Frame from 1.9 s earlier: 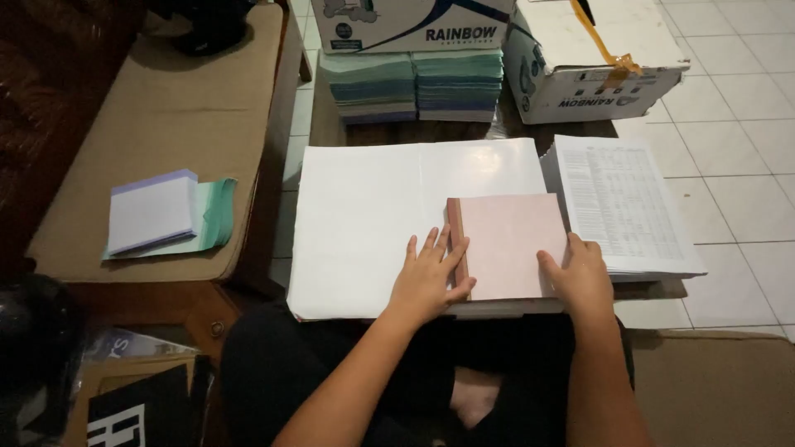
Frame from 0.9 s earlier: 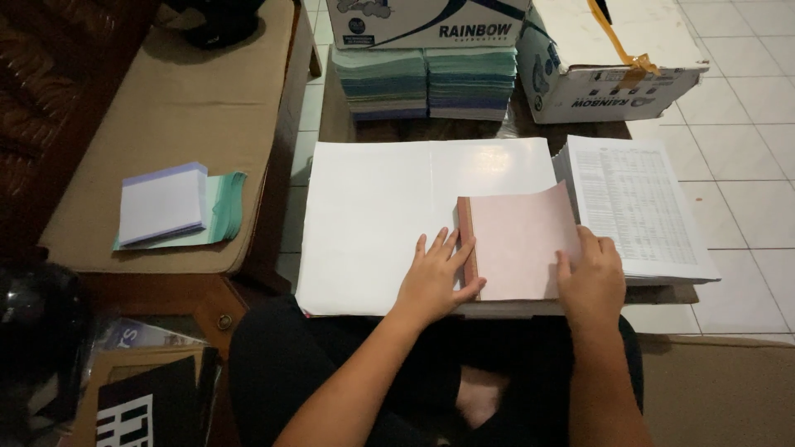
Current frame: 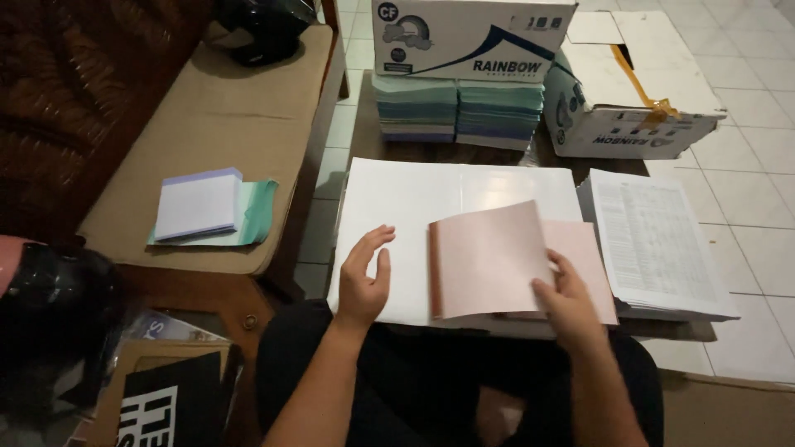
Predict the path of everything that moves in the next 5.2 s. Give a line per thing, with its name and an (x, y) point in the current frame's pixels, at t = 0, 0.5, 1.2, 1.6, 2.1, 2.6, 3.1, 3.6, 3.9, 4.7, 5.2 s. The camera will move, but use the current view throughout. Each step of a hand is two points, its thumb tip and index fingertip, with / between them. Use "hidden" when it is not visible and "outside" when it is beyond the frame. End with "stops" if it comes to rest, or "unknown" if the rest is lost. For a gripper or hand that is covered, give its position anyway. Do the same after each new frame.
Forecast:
pink and yellow sheet with red border: (489, 262) (431, 268) (418, 269) stops
left hand: (385, 250)/(398, 236) (437, 279)/(437, 255) (399, 269)/(410, 246) (396, 252)/(393, 225) (411, 264)/(408, 239) (411, 264)/(406, 237) (409, 265)/(409, 238) (435, 263)/(446, 234) (439, 249)/(445, 226) (425, 288)/(431, 258) (424, 287)/(427, 257)
right hand: (535, 284)/(547, 254) (458, 289)/(464, 255) (446, 312)/(438, 282) (421, 320)/(435, 282) (421, 276)/(433, 249) (427, 261)/(431, 236) (445, 303)/(439, 272) (442, 303)/(439, 271) (442, 303)/(439, 271) (556, 271)/(598, 252) (559, 285)/(608, 286)

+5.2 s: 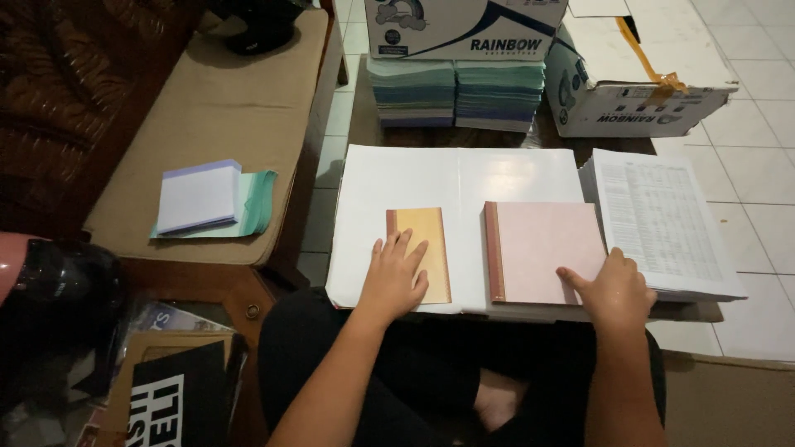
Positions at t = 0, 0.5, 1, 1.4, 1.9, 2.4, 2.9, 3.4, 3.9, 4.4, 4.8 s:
pink and yellow sheet with red border: (548, 252) (547, 252) (506, 232) (441, 247) (445, 248) (441, 250) (441, 251) (442, 251) (441, 251) (431, 251) (415, 254)
left hand: (422, 272)/(425, 243) (421, 272)/(423, 243) (393, 255)/(395, 231) (385, 249)/(388, 228) (403, 259)/(391, 231) (407, 260)/(390, 231) (407, 261)/(390, 231) (407, 262)/(390, 232) (406, 264)/(390, 232) (406, 264)/(390, 232) (381, 261)/(391, 233)
right hand: (559, 267)/(609, 267) (561, 267)/(616, 258) (561, 254)/(570, 232) (485, 260)/(494, 234) (482, 267)/(493, 235) (479, 269)/(489, 233) (479, 268)/(488, 232) (479, 270)/(487, 233) (476, 270)/(485, 234) (464, 255)/(463, 236) (442, 282)/(431, 260)

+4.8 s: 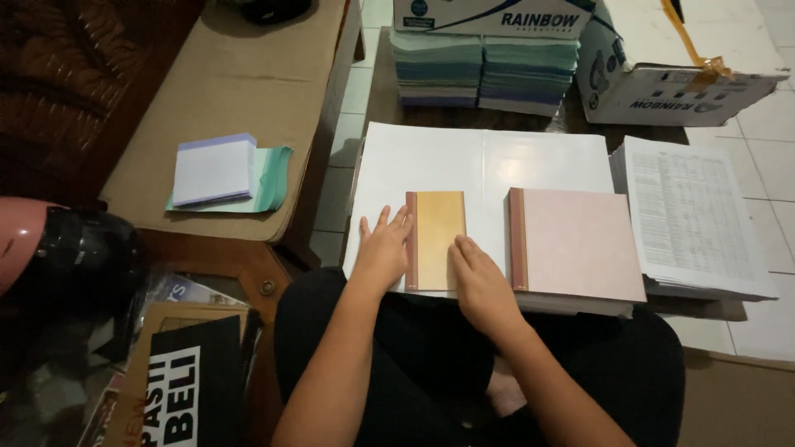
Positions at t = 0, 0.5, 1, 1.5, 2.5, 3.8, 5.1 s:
left hand: (400, 246)/(411, 217) (446, 245)/(442, 216) (443, 243)/(442, 214) (445, 243)/(442, 214) (471, 205)/(461, 182) (461, 252)/(462, 224) (458, 251)/(459, 221)
right hand: (462, 271)/(451, 247) (467, 272)/(454, 250) (456, 225)/(458, 200) (464, 272)/(459, 245) (478, 288)/(468, 253) (469, 285)/(467, 254) (586, 261)/(643, 257)

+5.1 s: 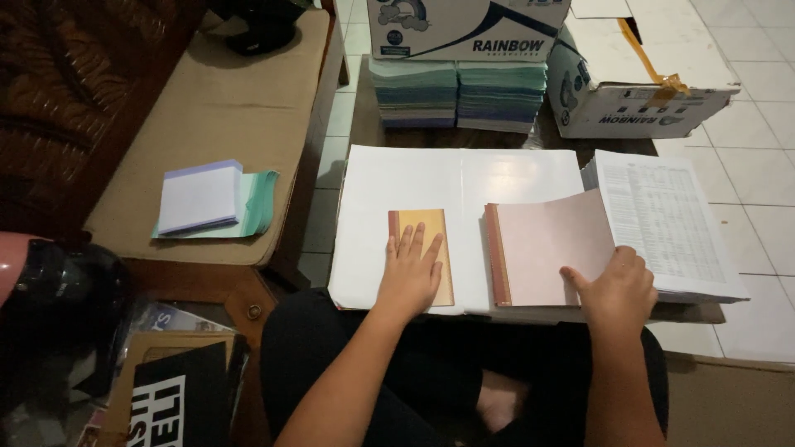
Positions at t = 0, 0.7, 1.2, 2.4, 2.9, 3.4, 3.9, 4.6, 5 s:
pink and yellow sheet with red border: (553, 252) (559, 247) (568, 215) (447, 251) (449, 252) (448, 253) (443, 254) (421, 255) (420, 257)
left hand: (440, 264)/(439, 235) (439, 263)/(439, 234) (437, 262)/(437, 233) (404, 262)/(396, 234) (409, 268)/(397, 235) (408, 270)/(397, 235) (408, 270)/(397, 236) (429, 266)/(448, 240) (431, 244)/(447, 218)
right hand: (563, 268)/(616, 262) (608, 261)/(624, 259) (621, 253)/(626, 242) (488, 276)/(498, 230) (485, 279)/(497, 231) (482, 278)/(494, 230) (455, 275)/(474, 234) (457, 286)/(440, 263) (456, 290)/(441, 265)

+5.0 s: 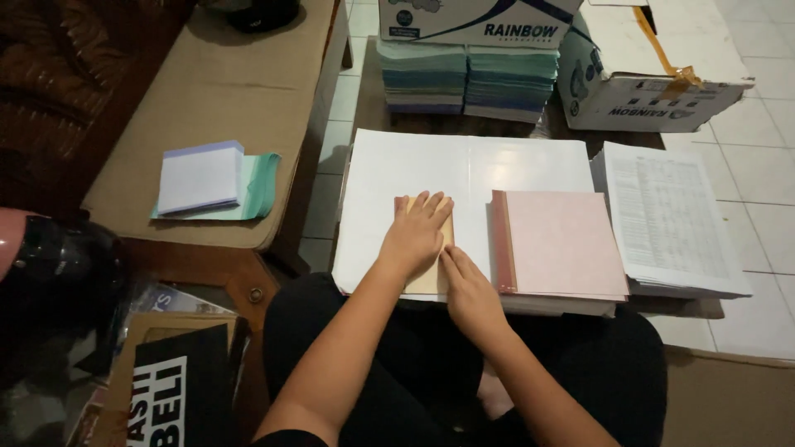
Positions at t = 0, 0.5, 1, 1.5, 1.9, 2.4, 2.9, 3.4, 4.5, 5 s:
left hand: (435, 232)/(452, 206) (434, 229)/(439, 197) (435, 226)/(440, 198) (438, 222)/(439, 196) (437, 223)/(440, 196) (437, 223)/(439, 197) (437, 224)/(439, 198) (438, 226)/(451, 202) (450, 223)/(454, 205) (439, 243)/(447, 222)
right hand: (458, 279)/(444, 253) (434, 283)/(446, 253) (435, 267)/(445, 238) (437, 246)/(444, 218) (440, 275)/(446, 243) (435, 275)/(446, 244) (437, 256)/(445, 226) (438, 251)/(445, 220) (439, 280)/(448, 248) (439, 279)/(449, 248)

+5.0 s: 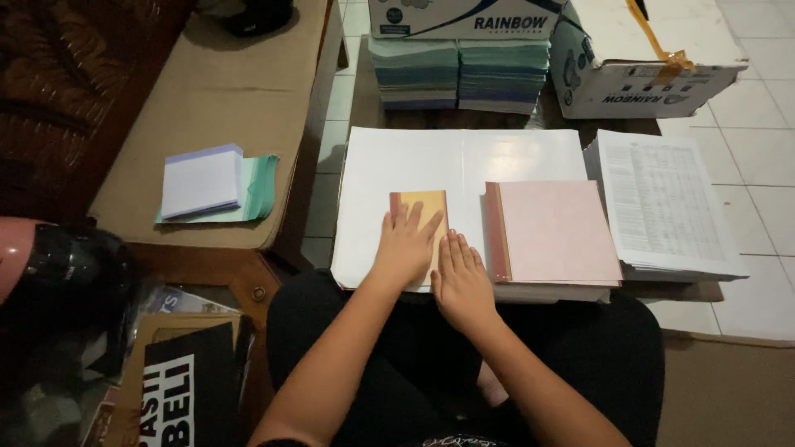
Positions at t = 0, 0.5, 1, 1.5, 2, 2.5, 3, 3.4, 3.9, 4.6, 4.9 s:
left hand: (433, 236)/(440, 215) (346, 219)/(353, 205) (255, 278)/(287, 287) (265, 272)/(294, 277) (268, 296)/(292, 296) (270, 278)/(297, 277) (275, 272)/(301, 268) (340, 245)/(338, 235) (349, 250)/(338, 236) (427, 216)/(412, 191) (420, 216)/(405, 204)
right hand: (434, 272)/(444, 241) (433, 304)/(442, 242) (445, 294)/(447, 236) (447, 291)/(446, 237) (446, 294)/(446, 236) (445, 290)/(446, 236) (442, 287)/(444, 236) (439, 289)/(441, 235) (445, 293)/(445, 239) (418, 293)/(439, 242) (434, 308)/(435, 252)

